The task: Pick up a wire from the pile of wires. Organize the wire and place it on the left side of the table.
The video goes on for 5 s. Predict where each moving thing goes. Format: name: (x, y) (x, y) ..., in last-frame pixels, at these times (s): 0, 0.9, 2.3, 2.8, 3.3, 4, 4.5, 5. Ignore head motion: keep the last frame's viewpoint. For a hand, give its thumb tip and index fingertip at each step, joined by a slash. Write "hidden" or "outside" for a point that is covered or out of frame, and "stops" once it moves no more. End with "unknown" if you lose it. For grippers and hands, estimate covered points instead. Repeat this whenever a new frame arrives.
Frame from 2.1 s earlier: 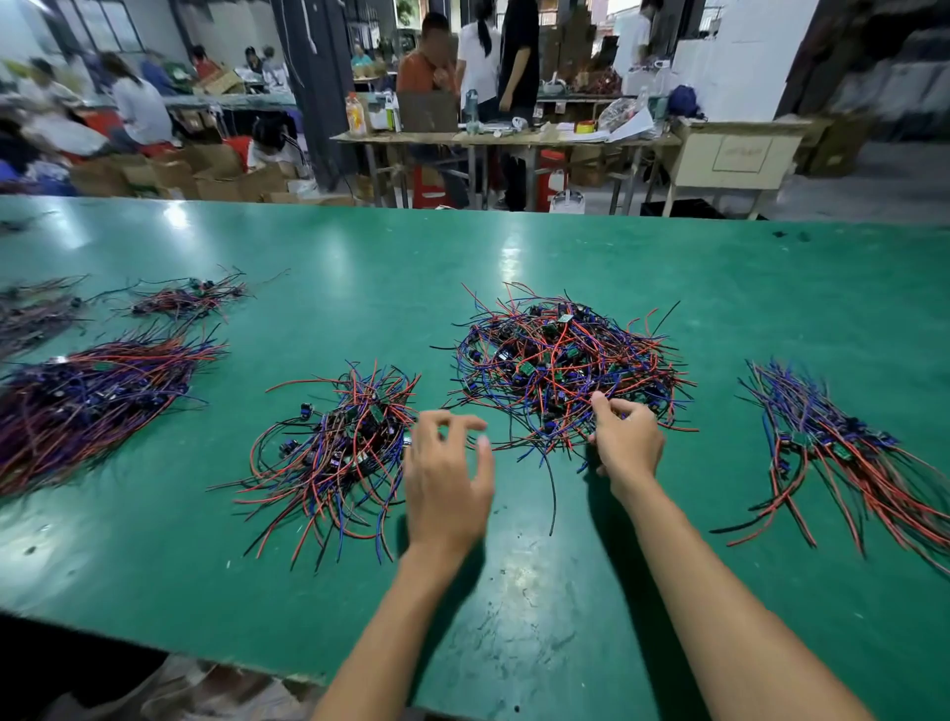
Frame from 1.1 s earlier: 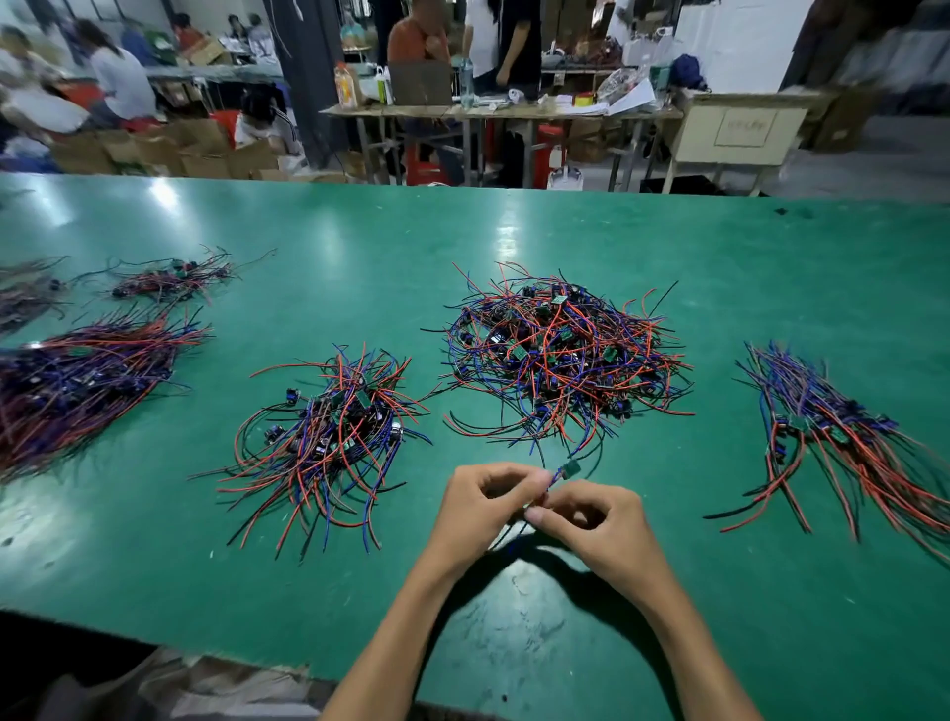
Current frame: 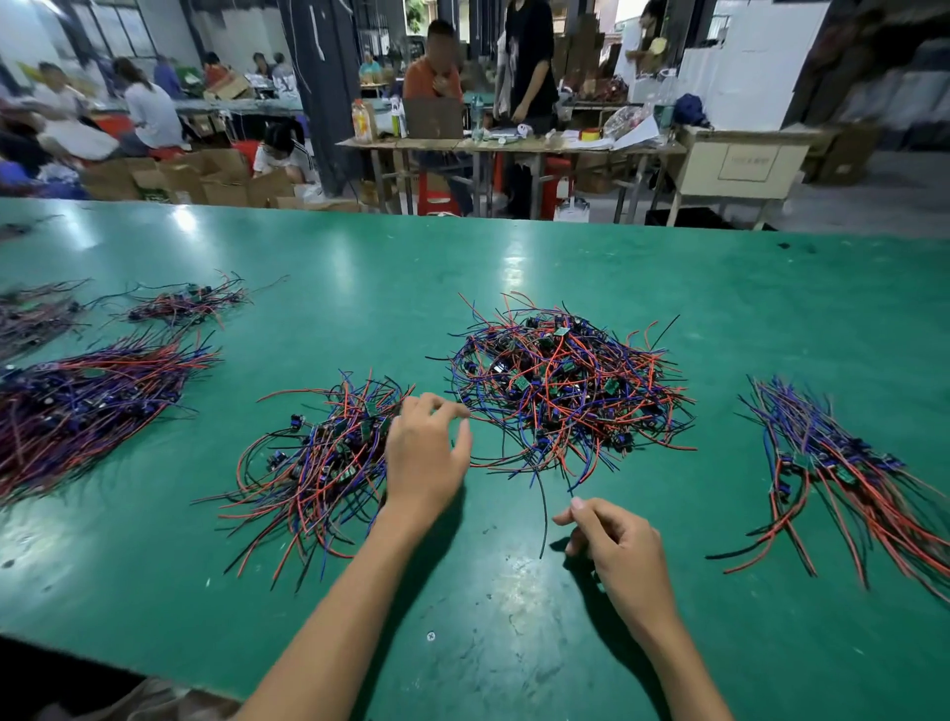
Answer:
red, black and blue wire assembly: hidden hidden (530, 452) (353, 411) hidden hidden hidden hidden
red, black and blue wire assembly: hidden hidden hidden (539, 451) (538, 456) (558, 482) (542, 490) (341, 406)
left hand: (464, 421)/(463, 411) (481, 419)/(477, 412) (514, 476)/(531, 438) (364, 407)/(357, 396) (539, 465)/(523, 464) (540, 515)/(526, 487) (557, 495)/(567, 503) (338, 420)/(335, 432)
right hand: (575, 499)/(558, 525) (579, 491)/(564, 511) (580, 491)/(565, 513) (580, 495)/(562, 518) (582, 491)/(564, 511) (560, 486)/(557, 511) (549, 517)/(542, 539) (563, 518)/(578, 511)

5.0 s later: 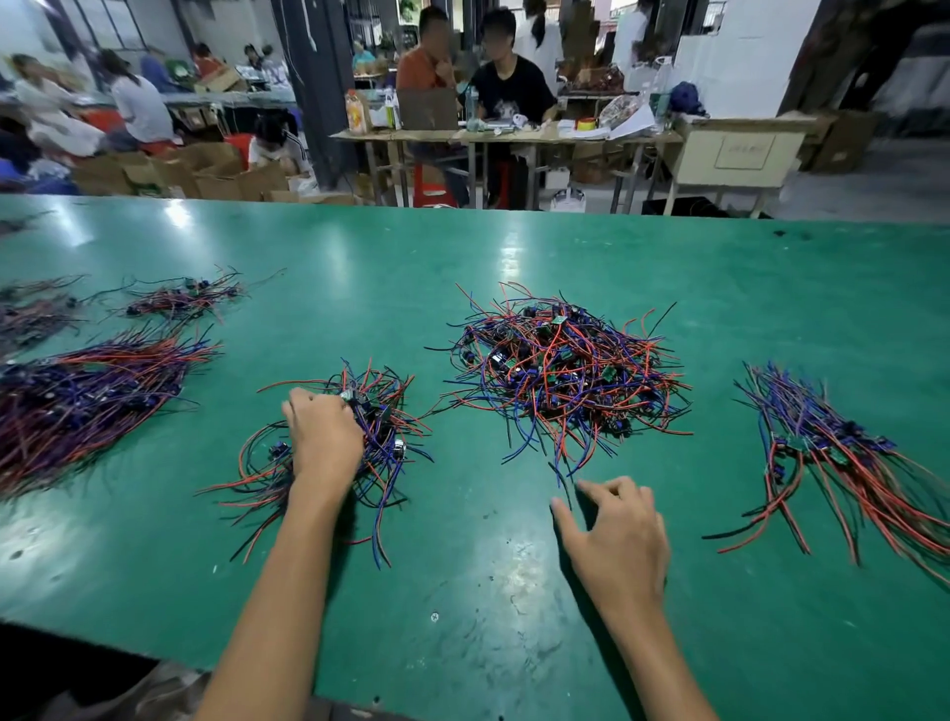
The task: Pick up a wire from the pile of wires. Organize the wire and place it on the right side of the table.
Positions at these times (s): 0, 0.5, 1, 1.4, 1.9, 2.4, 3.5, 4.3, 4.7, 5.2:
red, black and blue wire assembly: hidden hidden hidden (575, 462) (563, 463) (591, 486) (592, 525) (586, 502) (582, 503) (577, 505)
left hand: (339, 409)/(336, 421) (548, 498)/(550, 488) (362, 409)/(361, 402) (529, 481)/(542, 479) (545, 480)/(555, 473) (570, 527)/(576, 512) (591, 499)/(590, 505) (584, 503)/(589, 519) (579, 506)/(576, 518) (572, 511)/(565, 522)
right hand: (562, 502)/(577, 495) (572, 513)/(564, 497) (554, 454)/(569, 457) (578, 484)/(580, 496) (577, 496)/(579, 519) (604, 483)/(602, 473) (639, 442)/(620, 438) (594, 477)/(584, 490) (629, 457)/(606, 450) (623, 450)/(611, 440)

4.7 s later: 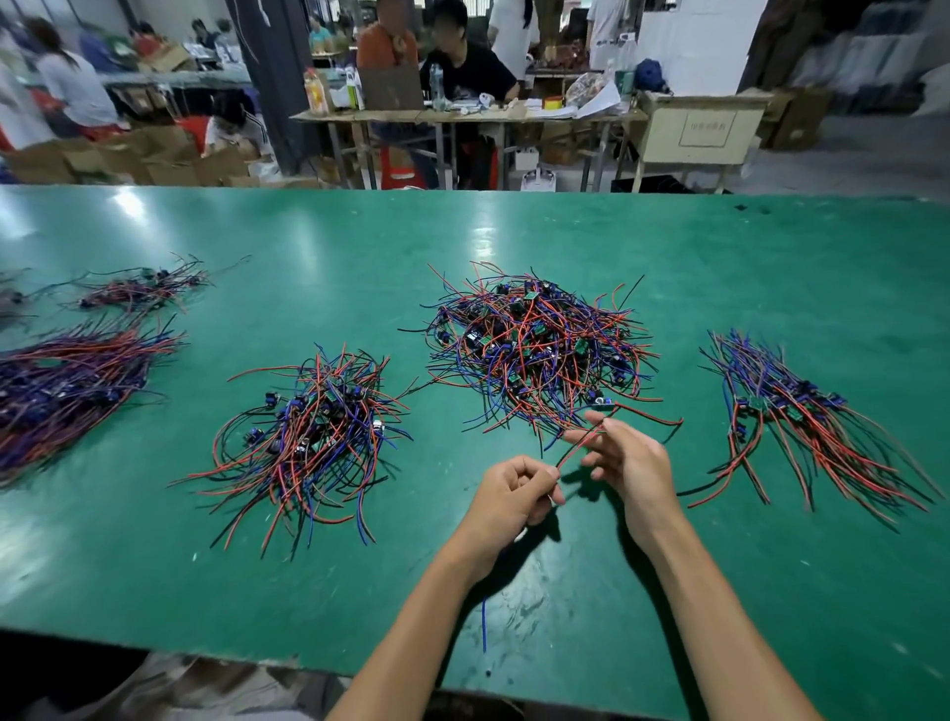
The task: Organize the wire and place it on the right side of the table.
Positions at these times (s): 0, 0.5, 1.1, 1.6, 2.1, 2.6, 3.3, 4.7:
red, black and blue wire assembly: (558, 470) (554, 472) (547, 467) (560, 475) (569, 500) (515, 438) (560, 448) (573, 512)
left hand: (556, 472)/(553, 484) (549, 477)/(542, 488) (546, 467)/(553, 483) (556, 477)/(551, 492) (565, 497)/(557, 508) (506, 412)/(515, 428) (561, 440)/(552, 425) (572, 507)/(584, 519)
right hand: (602, 423)/(580, 418) (597, 417)/(584, 409) (550, 456)/(532, 462) (572, 442)/(550, 448) (609, 422)/(585, 423) (519, 458)/(530, 433) (570, 434)/(562, 458) (606, 438)/(581, 432)

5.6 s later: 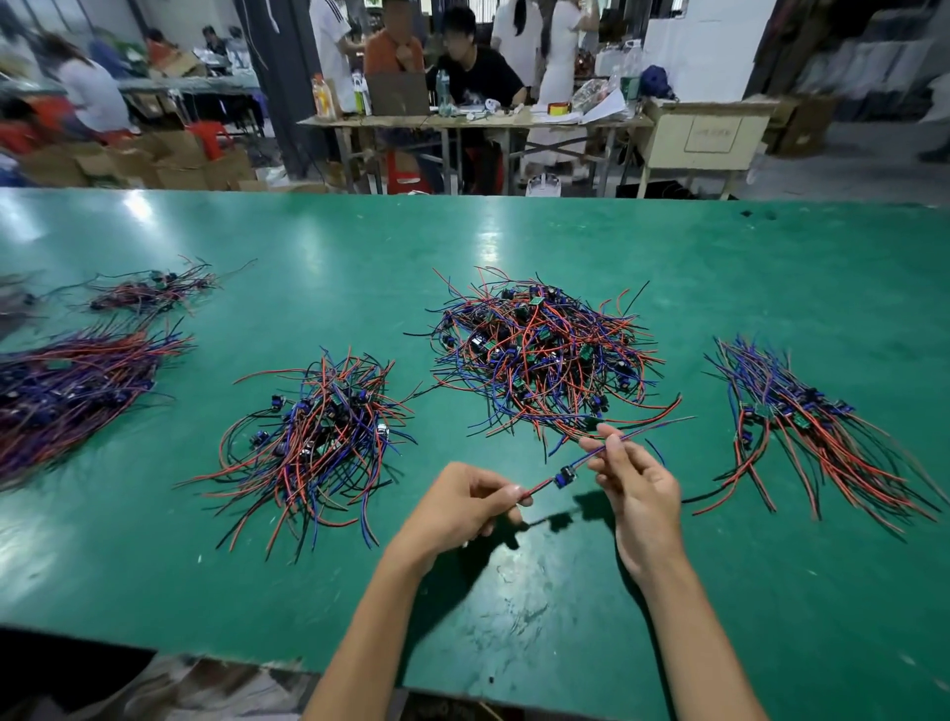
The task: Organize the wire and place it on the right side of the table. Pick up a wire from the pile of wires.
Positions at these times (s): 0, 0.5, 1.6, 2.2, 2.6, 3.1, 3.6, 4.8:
red, black and blue wire assembly: (564, 476) (570, 458) (780, 418) hidden hidden hidden hidden hidden
red, black and blue wire assembly: (591, 424) (591, 424) (591, 424) (595, 427) (599, 416) (532, 470) (555, 477) (543, 473)
left hand: (518, 485)/(526, 501) (523, 482)/(527, 473) (507, 468)/(512, 476) (504, 469)/(514, 478) (524, 468)/(535, 488) (517, 454)/(509, 449) (542, 490)/(533, 480) (536, 478)/(534, 486)
right hand: (609, 441)/(597, 431) (625, 442)/(620, 430) (737, 400)/(769, 395) (626, 417)/(625, 410) (629, 415)/(626, 411) (577, 472)/(584, 455) (579, 456)/(567, 461) (541, 461)/(531, 466)

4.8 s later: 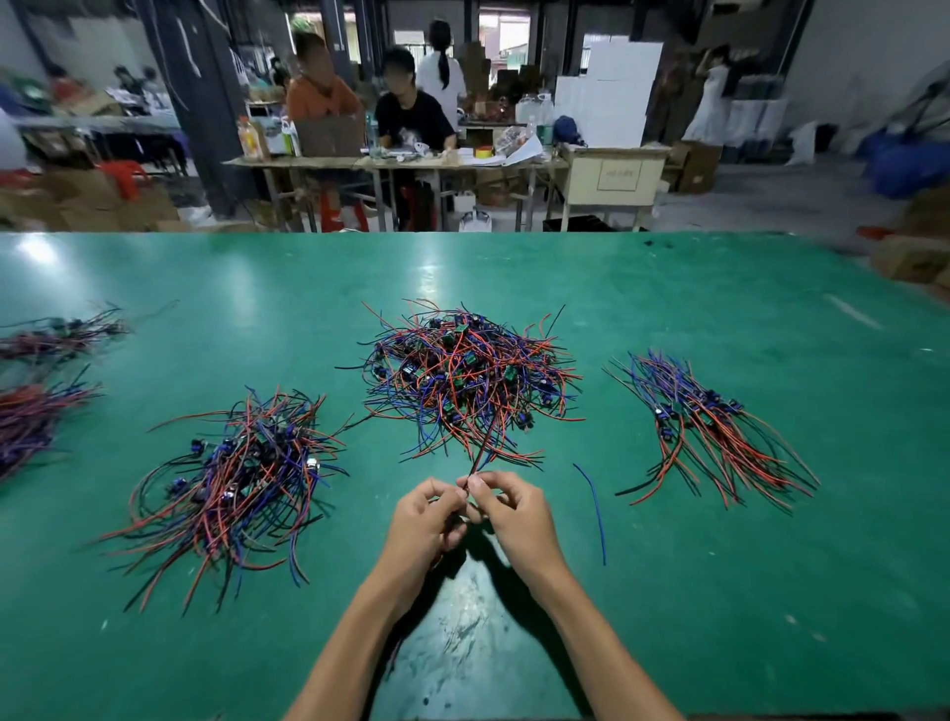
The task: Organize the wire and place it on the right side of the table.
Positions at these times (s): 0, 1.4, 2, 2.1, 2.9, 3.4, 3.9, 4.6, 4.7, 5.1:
red, black and blue wire assembly: (466, 488) (432, 450) (474, 457) (473, 457) (478, 463) (482, 466) (489, 481) (460, 450) (458, 444) (443, 444)
left hand: (466, 496)/(463, 503) (429, 433)/(441, 437) (456, 455)/(461, 462) (445, 454)/(451, 464) (481, 463)/(486, 463) (483, 476)/(490, 483) (490, 496)/(492, 502) (465, 431)/(464, 439) (455, 429)/(460, 440) (439, 424)/(453, 425)
right hand: (468, 478)/(460, 484) (438, 493)/(446, 468) (500, 446)/(486, 456) (498, 447)/(483, 456) (484, 458)/(481, 478) (492, 461)/(474, 471) (526, 447)/(503, 443) (458, 466)/(453, 483) (463, 467)/(455, 484) (459, 472)/(460, 469)

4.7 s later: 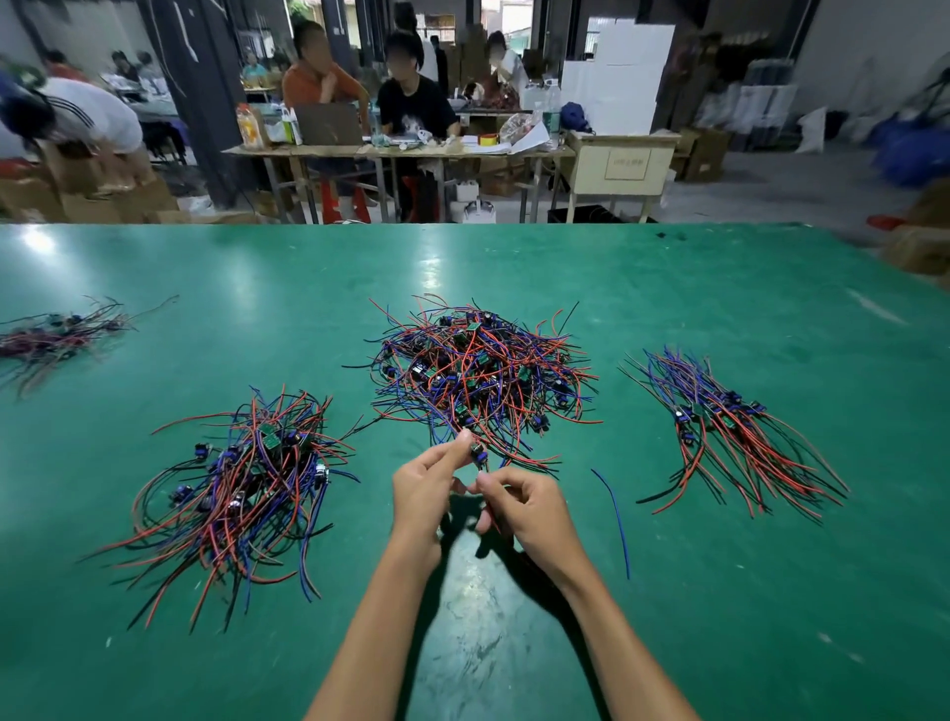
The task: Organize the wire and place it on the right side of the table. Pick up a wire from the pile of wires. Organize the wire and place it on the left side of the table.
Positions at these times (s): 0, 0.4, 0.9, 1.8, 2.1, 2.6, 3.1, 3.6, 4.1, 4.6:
red, black and blue wire assembly: (478, 455) (463, 455) (469, 466) (710, 414) hidden hidden hidden hidden hidden hidden
red, black and blue wire assembly: (539, 422) (539, 422) (539, 422) (539, 422) (540, 422) (497, 476) (481, 494) (458, 471) (278, 468) hidden
single blue wire: (617, 519) (617, 519) (617, 519) (617, 519) (617, 519) (617, 519) (617, 519) (617, 519) (581, 481) (533, 540)
left hand: (472, 436)/(476, 447) (454, 430)/(469, 432) (461, 447)/(468, 456) (451, 460)/(473, 474) (452, 465)/(472, 477) (476, 461)/(496, 474) (478, 482)/(485, 470) (452, 461)/(459, 462) (296, 451)/(251, 442) (529, 512)/(548, 504)
right hand: (480, 476)/(472, 493) (476, 481)/(478, 478) (476, 487)/(475, 504) (690, 405)/(713, 415) (540, 428)/(542, 414) (508, 486)/(509, 473) (496, 480)/(497, 474) (512, 480)/(510, 473) (582, 502)/(592, 462) (533, 487)/(539, 473)

